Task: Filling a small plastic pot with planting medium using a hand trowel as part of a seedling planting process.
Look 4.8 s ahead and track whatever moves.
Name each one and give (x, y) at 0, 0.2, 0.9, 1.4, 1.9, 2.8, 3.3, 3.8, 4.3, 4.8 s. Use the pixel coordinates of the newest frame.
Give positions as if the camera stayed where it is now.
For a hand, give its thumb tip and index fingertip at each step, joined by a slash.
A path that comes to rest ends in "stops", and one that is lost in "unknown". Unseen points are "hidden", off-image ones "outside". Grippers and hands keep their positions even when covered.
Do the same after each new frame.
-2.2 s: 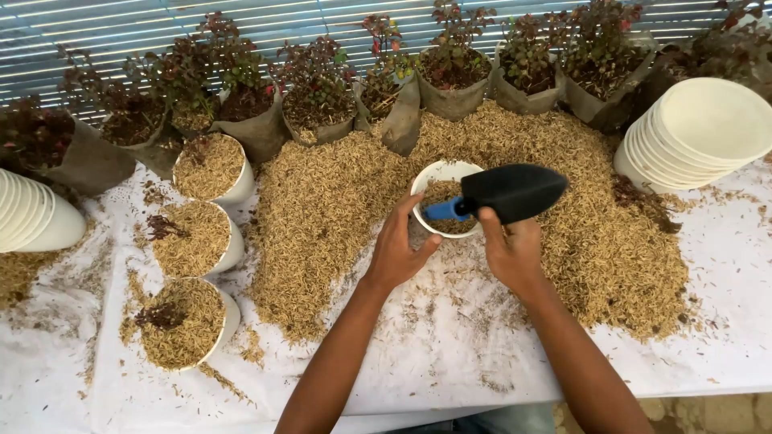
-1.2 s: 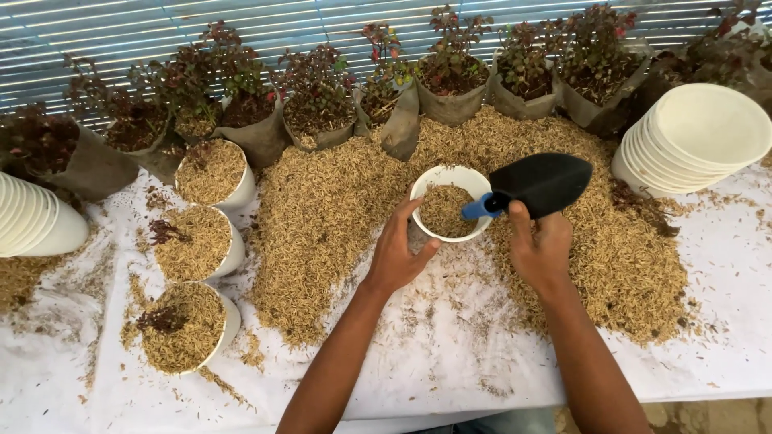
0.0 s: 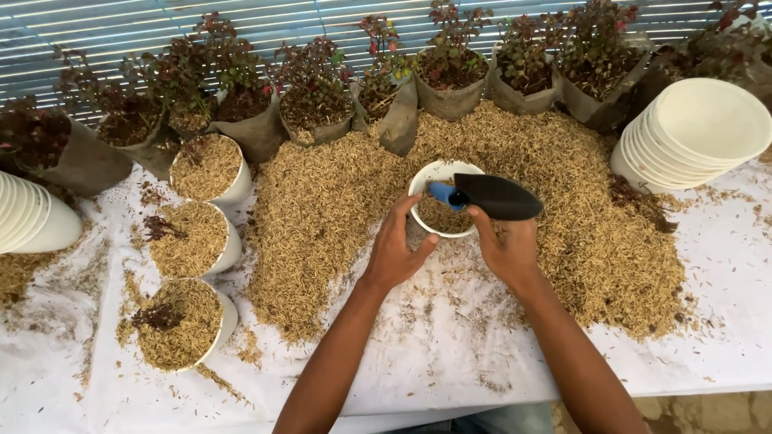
black hand trowel with blue handle: (480, 197) (498, 189) (511, 189) (509, 192) (519, 188) (500, 193) (536, 183) (530, 185) (525, 169) (493, 169)
small white plastic pot: (448, 200) (449, 201) (451, 200) (450, 200) (450, 200) (449, 200) (450, 200) (433, 196) (431, 196) (419, 199)
left hand: (437, 236)/(418, 195) (438, 236)/(419, 196) (437, 233)/(422, 195) (436, 234)/(420, 196) (437, 234)/(420, 196) (435, 234)/(420, 195) (436, 237)/(417, 199) (422, 229)/(401, 194) (441, 239)/(399, 194) (428, 235)/(385, 201)
right hand: (473, 202)/(468, 190) (487, 195)/(485, 184) (500, 200)/(497, 197) (505, 205)/(499, 199) (513, 198)/(504, 220) (496, 199)/(493, 235) (552, 188)/(525, 188) (538, 190)/(536, 176) (520, 191)/(519, 171) (494, 201)/(498, 183)

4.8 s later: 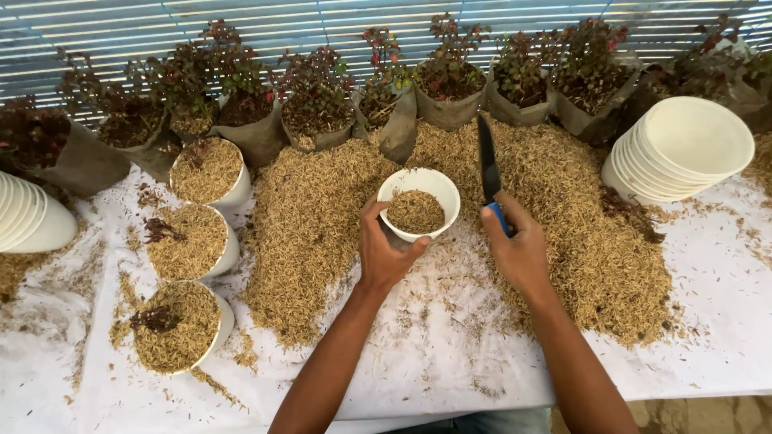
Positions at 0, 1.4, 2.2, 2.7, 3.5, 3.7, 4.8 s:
black hand trowel with blue handle: (491, 181) (487, 220) (518, 206) (487, 261) (511, 218) (496, 218) (485, 195)
small white plastic pot: (419, 207) (412, 209) (429, 213) (412, 207) (433, 217) stops
left hand: (427, 243)/(385, 208) (423, 243)/(379, 204) (430, 251)/(395, 203) (420, 244)/(377, 203) (432, 254)/(400, 204) stops
right hand: (491, 212)/(496, 194) (493, 246)/(495, 222) (520, 243)/(535, 213) (500, 288)/(491, 267) (524, 249)/(527, 221) (511, 247)/(510, 220) (504, 223)/(494, 207)

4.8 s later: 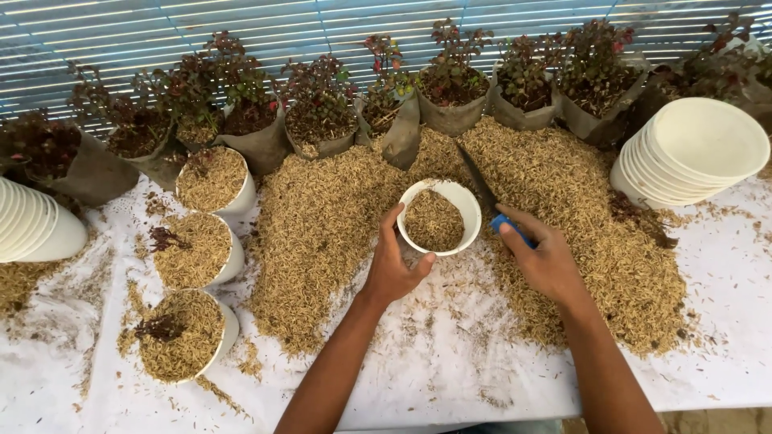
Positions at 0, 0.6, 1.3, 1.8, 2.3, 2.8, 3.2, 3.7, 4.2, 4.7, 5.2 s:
black hand trowel with blue handle: (489, 199) (533, 172) (502, 218) (501, 218) (498, 211) (486, 189) (477, 194) (500, 203) (488, 216) (481, 224) (512, 206)
left hand: (434, 255)/(401, 206) (438, 262)/(409, 212) (440, 262)/(410, 212) (439, 260)/(409, 211) (441, 261)/(409, 208) (440, 261)/(417, 216) (440, 253)/(422, 227) (441, 260)/(422, 219) (446, 260)/(418, 226) (441, 256)/(417, 217) (443, 259)/(418, 212)
right hand: (508, 227)/(497, 211) (537, 213)/(527, 198) (478, 224)/(471, 218) (473, 222)/(472, 240) (470, 212)/(472, 227) (458, 188)/(463, 199) (453, 196)/(450, 201) (476, 208)/(471, 199) (457, 224)/(453, 206) (459, 229)/(452, 218) (480, 207)/(479, 205)

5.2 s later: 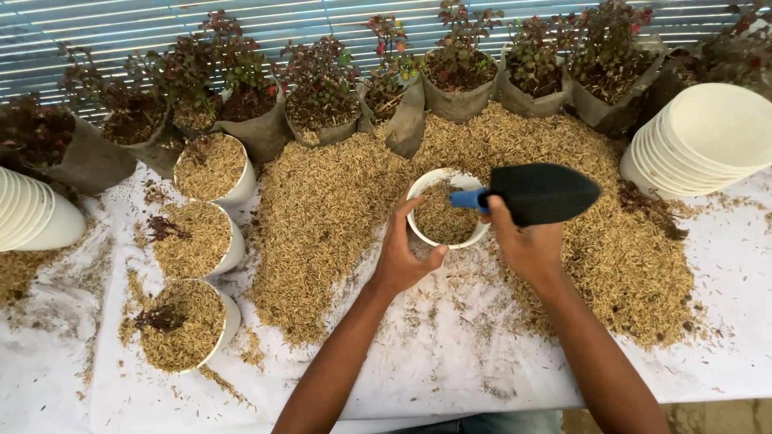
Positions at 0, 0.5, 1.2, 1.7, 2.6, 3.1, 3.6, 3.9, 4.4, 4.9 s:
black hand trowel with blue handle: (519, 197) (513, 207) (493, 212) (501, 200) (473, 184) (466, 196) (491, 200) (499, 192) (475, 198) (469, 185)
left hand: (447, 250)/(421, 202) (452, 255)/(419, 202) (440, 253)/(407, 200) (442, 253)/(409, 198) (441, 253)/(408, 190) (444, 256)/(403, 185) stops
right hand: (485, 198)/(484, 196) (475, 206)/(475, 231) (465, 214)/(458, 240) (471, 201)/(472, 221) (447, 186)/(439, 192) (435, 202)/(434, 226) (459, 199)/(465, 227) (465, 194)/(468, 198) (442, 206)/(441, 204) (439, 196)/(437, 194)

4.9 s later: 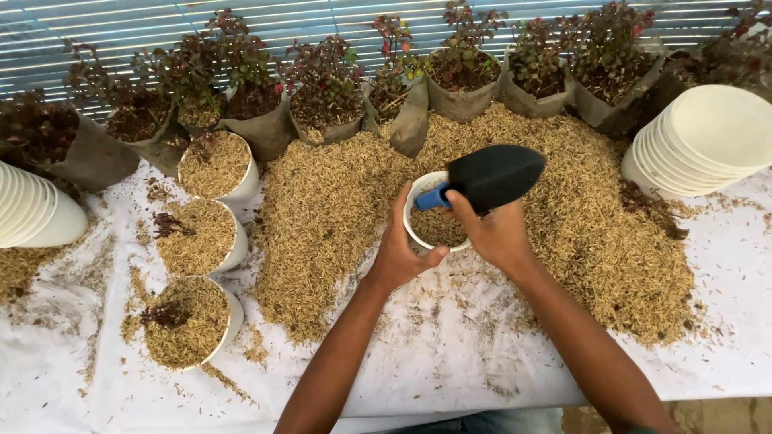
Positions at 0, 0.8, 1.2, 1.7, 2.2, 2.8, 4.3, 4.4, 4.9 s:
black hand trowel with blue handle: (476, 183) (484, 197) (484, 190) (487, 201) (476, 200) (505, 185) (500, 189) (498, 193) (492, 205)
right hand: (447, 194)/(444, 192) (454, 204)/(455, 215) (453, 201)/(453, 193) (455, 214)/(455, 200) (453, 207)/(450, 211) (469, 189)/(473, 198) (465, 193)/(468, 181) (468, 203)/(470, 188) (464, 212)/(464, 207)

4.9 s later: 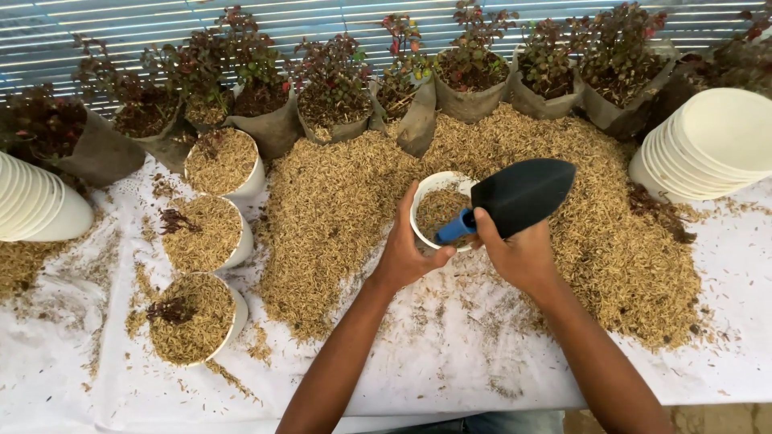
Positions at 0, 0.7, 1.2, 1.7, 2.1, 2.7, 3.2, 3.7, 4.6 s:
black hand trowel with blue handle: (501, 206) (520, 192) (531, 198) (517, 194) (504, 189) (497, 205) (515, 200) (567, 188) (517, 271)
right hand: (472, 212)/(471, 207) (486, 196)/(488, 188) (497, 200)/(492, 207) (486, 196)/(478, 191) (468, 199)/(466, 183) (464, 211)/(462, 230) (482, 211)/(482, 195) (578, 182)/(569, 175) (529, 306)/(522, 278)

